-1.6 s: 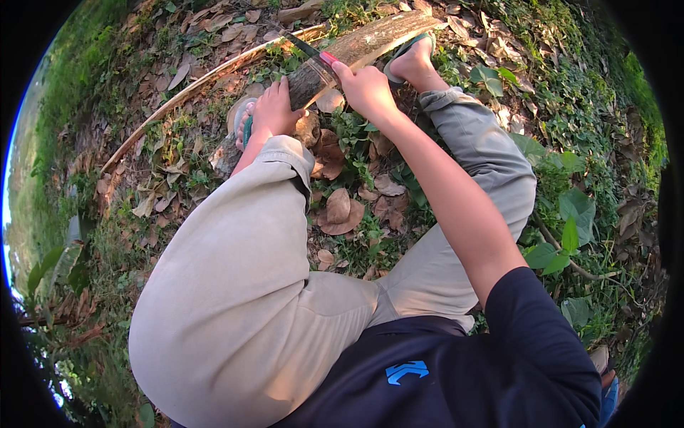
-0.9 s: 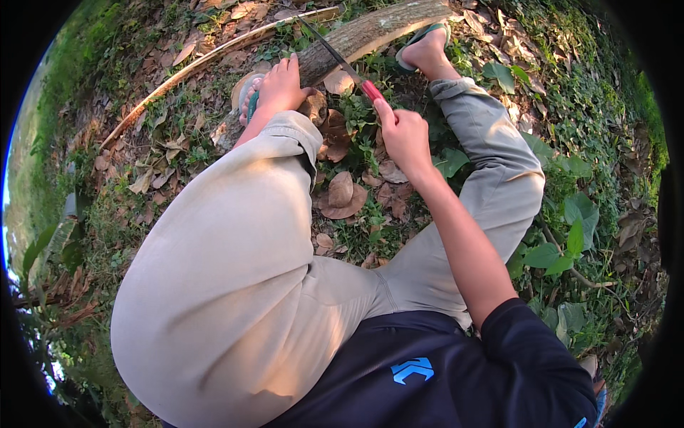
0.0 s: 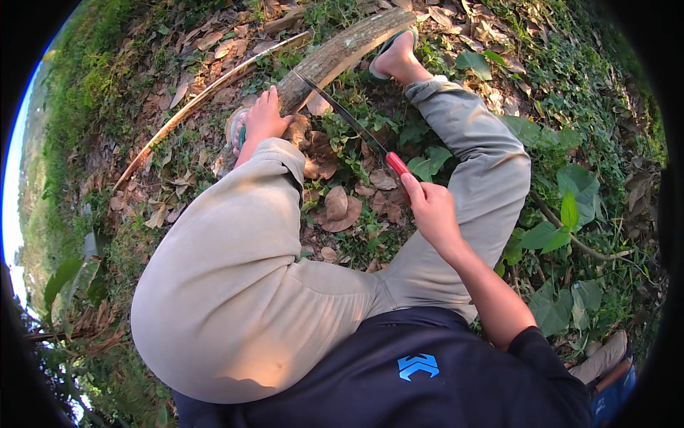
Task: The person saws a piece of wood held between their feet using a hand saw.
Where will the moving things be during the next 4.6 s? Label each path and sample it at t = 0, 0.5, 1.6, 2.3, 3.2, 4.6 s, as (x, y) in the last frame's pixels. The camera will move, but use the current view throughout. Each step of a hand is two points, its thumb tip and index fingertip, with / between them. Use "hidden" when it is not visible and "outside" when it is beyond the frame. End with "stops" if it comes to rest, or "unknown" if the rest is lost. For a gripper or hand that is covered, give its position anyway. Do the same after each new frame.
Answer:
red-handled hand saw: (367, 136) (296, 65) (342, 83) (285, 60) (298, 66) (302, 69)
thick bark-covered log: (311, 74) (307, 81) (317, 72) (302, 86) (301, 87) (308, 84)
right hand: (407, 178)/(413, 204) (317, 79)/(335, 103) (374, 115)/(383, 151) (296, 60)/(313, 81) (305, 56)/(319, 78) (319, 80)/(332, 105)

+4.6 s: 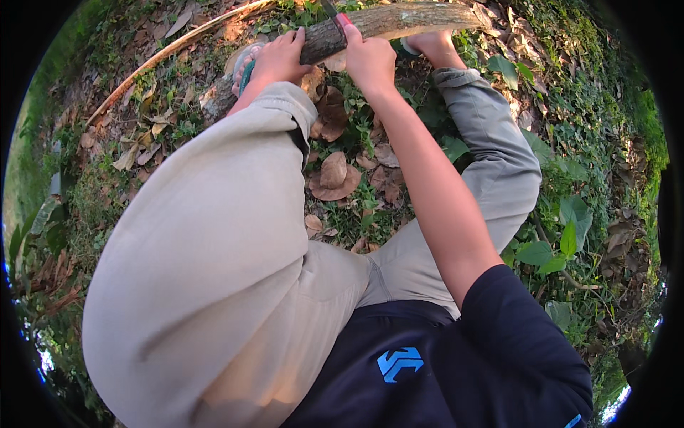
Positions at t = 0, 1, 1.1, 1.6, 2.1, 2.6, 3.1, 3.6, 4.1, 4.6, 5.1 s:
red-handled hand saw: (337, 16) (368, 72) (374, 84) (393, 109) (379, 50) (364, 81) (369, 76) (370, 76) (373, 79) (380, 79) (372, 79)
right hand: (355, 33)/(358, 64) (389, 106)/(389, 136) (397, 126)/(395, 156) (428, 156)/(423, 188) (413, 91)/(416, 129) (392, 116)/(398, 147) (394, 108)/(396, 137) (395, 107)/(397, 137) (397, 115)/(399, 140) stops

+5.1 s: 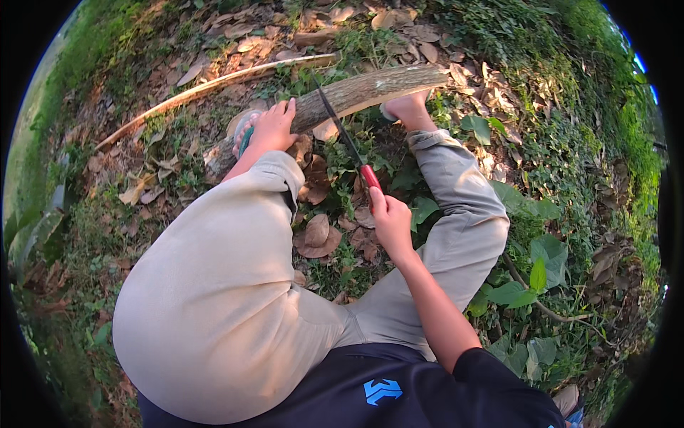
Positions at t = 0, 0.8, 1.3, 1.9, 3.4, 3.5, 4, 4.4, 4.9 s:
red-handled hand saw: (352, 148) (317, 93) (317, 93) (341, 115) (333, 133) (354, 124) (356, 144) (338, 134) (345, 147)
thick bark-covered log: (321, 103) (316, 99) (315, 103) (322, 99) (338, 118) (331, 115) (337, 115) (326, 119) (337, 114)
left hand: (299, 136)/(295, 98) (302, 128)/(294, 96) (302, 136)/(294, 99) (301, 135)/(293, 97) (295, 144)/(309, 108) (297, 143)/(308, 108) (299, 143)/(307, 106) (298, 144)/(305, 107) (303, 139)/(312, 105)
right hand: (371, 180)/(374, 203) (321, 124)/(320, 112) (298, 175)/(301, 177) (354, 170)/(363, 164) (333, 178)/(339, 181) (373, 152)/(373, 162) (369, 179)/(372, 196) (354, 132)/(364, 159) (360, 192)/(365, 198)

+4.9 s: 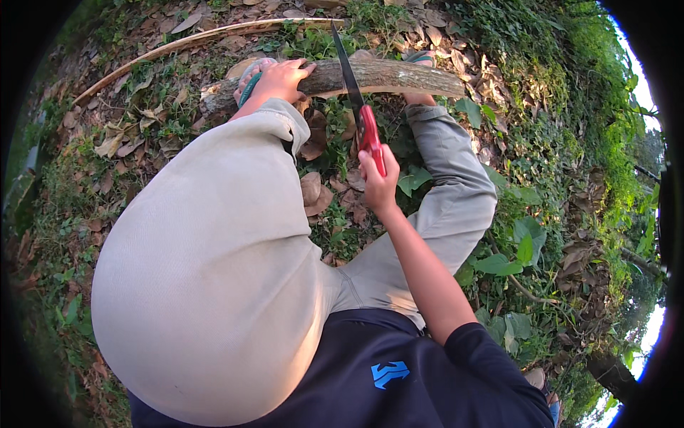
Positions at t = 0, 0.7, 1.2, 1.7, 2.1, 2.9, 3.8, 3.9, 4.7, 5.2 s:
red-handled hand saw: (358, 104) (347, 76) (352, 72) (358, 123) (347, 57) (346, 66) (360, 123) (363, 125) (353, 59) (355, 115)
left hand: (298, 97)/(312, 64) (292, 97)/(305, 62) (298, 96)/(313, 65) (301, 94)/(313, 64) (310, 94)/(323, 73) (301, 80)/(308, 69) stops
right hand: (361, 151)/(364, 158) (350, 115)/(352, 122) (361, 80)/(364, 92) (357, 179)/(361, 184) (365, 63)/(365, 73) (346, 95)/(354, 106) (363, 183)/(369, 192) (367, 185)/(373, 194) (360, 36)/(364, 33) (365, 165)/(369, 158)

